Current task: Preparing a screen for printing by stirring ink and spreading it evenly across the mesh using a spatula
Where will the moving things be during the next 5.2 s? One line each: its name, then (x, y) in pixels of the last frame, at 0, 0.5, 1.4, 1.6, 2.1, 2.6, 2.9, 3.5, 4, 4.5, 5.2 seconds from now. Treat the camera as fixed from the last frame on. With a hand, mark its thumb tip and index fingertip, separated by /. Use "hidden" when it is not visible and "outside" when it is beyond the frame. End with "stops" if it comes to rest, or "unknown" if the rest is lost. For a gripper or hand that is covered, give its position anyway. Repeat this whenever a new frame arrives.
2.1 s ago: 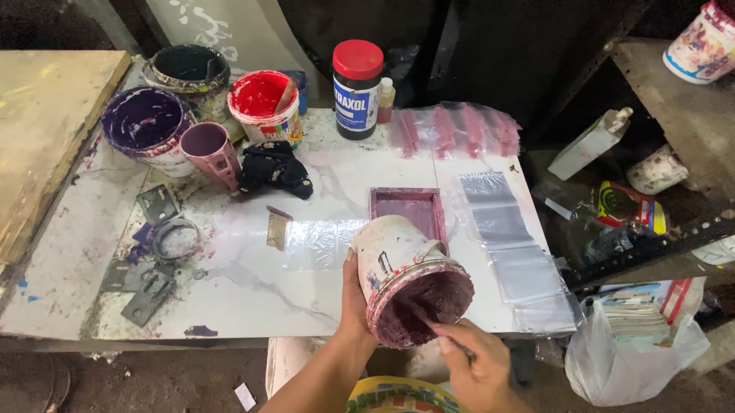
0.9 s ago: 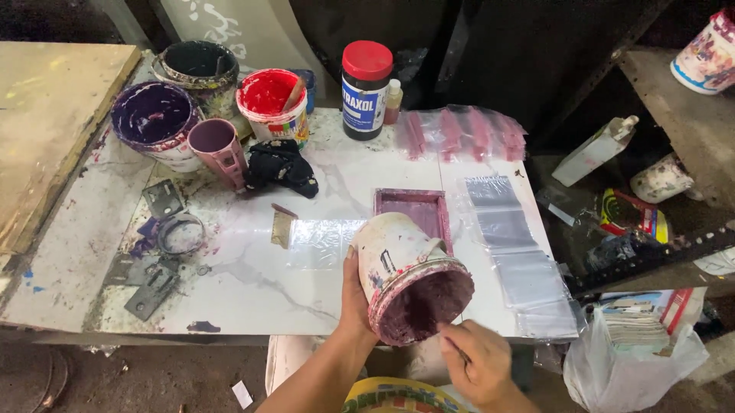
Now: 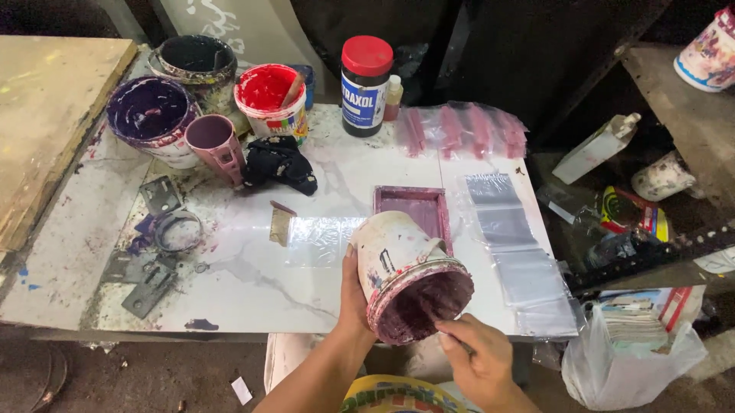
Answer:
white tub of mauve ink: (410, 275) (409, 275) (408, 275) (408, 274) (411, 274) (409, 274) (408, 273) (404, 271) (380, 256) (343, 253) (344, 251)
ink-coated stirring stick: (444, 325) (451, 323) (460, 323) (469, 318) (454, 322) (450, 324) (447, 323) (438, 321) (409, 308) (395, 299) (411, 295)
left hand: (353, 244)/(387, 236) (349, 247)/(389, 240) (349, 244)/(388, 238) (350, 245)/(389, 240) (352, 244)/(393, 238) (350, 245)/(386, 237) (348, 245)/(385, 242) (345, 243)/(377, 234) (318, 235)/(355, 227) (279, 243)/(314, 229) (283, 244)/(311, 227)
right hand: (444, 335)/(439, 325) (453, 328)/(446, 316) (464, 331)/(454, 316) (470, 335)/(467, 316) (453, 329)/(451, 321) (457, 335)/(448, 324) (453, 333)/(445, 323) (446, 340)/(438, 320) (418, 334)/(412, 307) (415, 326)/(408, 303) (436, 316)/(428, 302)

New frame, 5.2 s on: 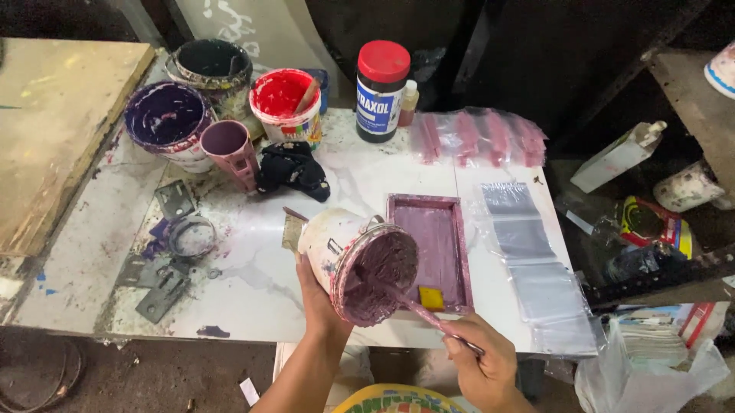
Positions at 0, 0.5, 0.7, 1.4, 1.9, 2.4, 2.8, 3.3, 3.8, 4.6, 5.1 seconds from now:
white tub of mauve ink: (359, 265) (365, 261) (365, 261) (375, 263) (374, 264) (376, 262) (383, 264) (382, 265) (374, 261) (349, 261) (342, 267)
ink-coated stirring stick: (427, 315) (449, 283) (446, 279) (428, 301) (447, 299) (447, 295) (439, 294) (434, 294) (458, 272) (485, 241) (469, 243)
left hand: (299, 256)/(326, 237) (306, 251)/(338, 234) (304, 250)/(340, 230) (316, 247)/(351, 231) (317, 249)/(349, 235) (317, 247)/(350, 233) (323, 247)/(356, 231) (324, 249)/(357, 236) (315, 248)/(347, 228) (289, 257)/(316, 233) (281, 261)/(317, 239)
right hand: (453, 339)/(444, 324) (497, 297)/(488, 293) (494, 292)/(486, 289) (443, 316)/(434, 304) (468, 320)/(463, 304) (473, 313)/(465, 301) (459, 313)/(454, 296) (455, 306)/(447, 301) (512, 283)/(502, 285) (539, 265)/(536, 264) (503, 255)/(495, 254)

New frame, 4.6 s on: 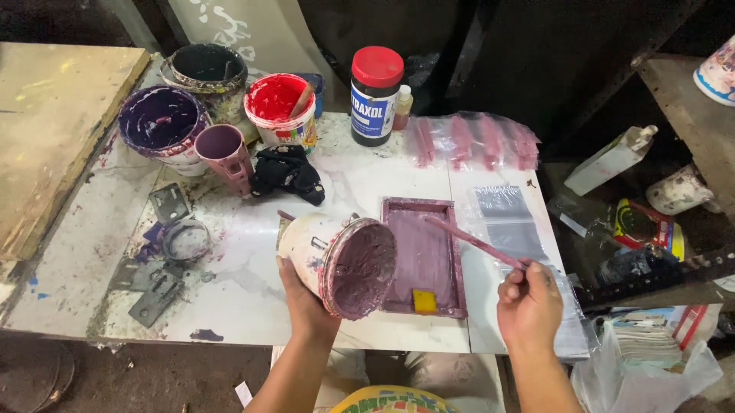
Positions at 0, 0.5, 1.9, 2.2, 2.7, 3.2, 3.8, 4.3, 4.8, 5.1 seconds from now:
white tub of mauve ink: (340, 264) (334, 270) (340, 273) (341, 272) (341, 274) (342, 275) (342, 273) (356, 262) (357, 271) (356, 277)
ink-coated stirring stick: (475, 242) (462, 245) (444, 262) (443, 263) (443, 263) (443, 263) (454, 255) (482, 290) (392, 321) (371, 140)
left hand: (280, 260)/(307, 236) (272, 265)/(309, 242) (279, 266)/(314, 244) (279, 264)/(315, 243) (281, 266)/(315, 245) (282, 266)/(316, 245) (282, 266)/(318, 245) (296, 256)/(327, 235) (292, 261)/(334, 237) (291, 264)/(336, 242)
right hand: (529, 265)/(526, 265) (493, 256)/(486, 255) (454, 284)/(449, 275) (450, 286)/(448, 275) (450, 284)/(446, 276) (450, 286)/(447, 274) (464, 284)/(465, 273) (538, 338)/(530, 326) (437, 370)/(433, 309) (439, 309)/(431, 289)

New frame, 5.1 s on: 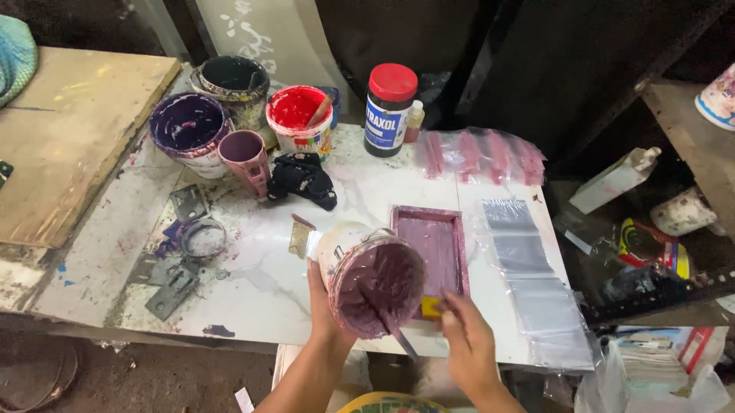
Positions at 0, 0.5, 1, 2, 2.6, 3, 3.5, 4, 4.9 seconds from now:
white tub of mauve ink: (369, 279) (378, 286) (392, 252) (373, 151) stops
left hand: (309, 262)/(350, 244) (339, 257)/(357, 248) (363, 246)/(369, 242) (346, 166)/(343, 159) (343, 261)/(343, 265) (346, 272)/(340, 262) (344, 271)/(327, 251) (346, 274)/(337, 288) (412, 304)/(398, 271)
right hand: (448, 314)/(441, 295) (424, 294)/(411, 275) (426, 267)/(417, 260) (403, 160)/(400, 158) (489, 278)/(482, 281) (502, 302)/(488, 309) (514, 305)/(492, 288) (501, 303)/(488, 306) (429, 324)/(431, 308)

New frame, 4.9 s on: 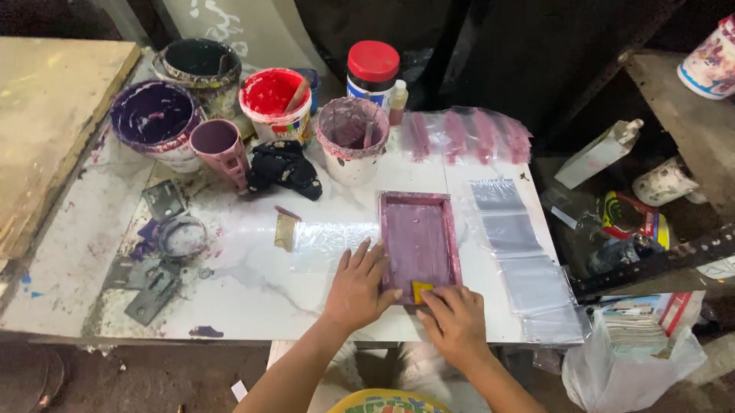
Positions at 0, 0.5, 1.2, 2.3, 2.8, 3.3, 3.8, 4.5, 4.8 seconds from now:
small yellow squeegee: (423, 291) (419, 294) (422, 280) (413, 272) (417, 282) (437, 285) (424, 210) stops
right hand: (420, 310)/(422, 294) (415, 306)/(414, 294) (423, 284)/(426, 287) (415, 274)/(420, 278) (422, 281)/(429, 287) (443, 283)/(444, 289) (426, 214)/(432, 213) (419, 213)/(425, 217) (418, 208)/(422, 213)

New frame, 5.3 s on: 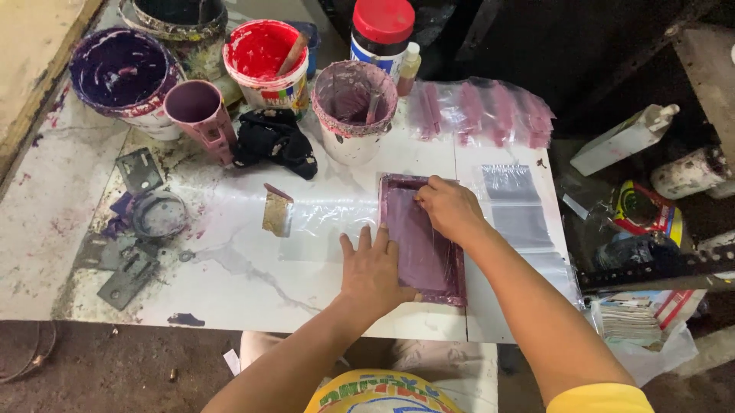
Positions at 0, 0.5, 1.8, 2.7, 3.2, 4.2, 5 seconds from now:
small yellow squeegee: (421, 200) (423, 200) (433, 216) (419, 277) (438, 199) (430, 226) (422, 280)
right hand: (421, 199)/(426, 205) (422, 200)/(426, 206) (434, 221)/(435, 218) (427, 280)/(424, 283) (438, 200)/(439, 201) (431, 232)/(429, 229) (431, 284)/(425, 284)

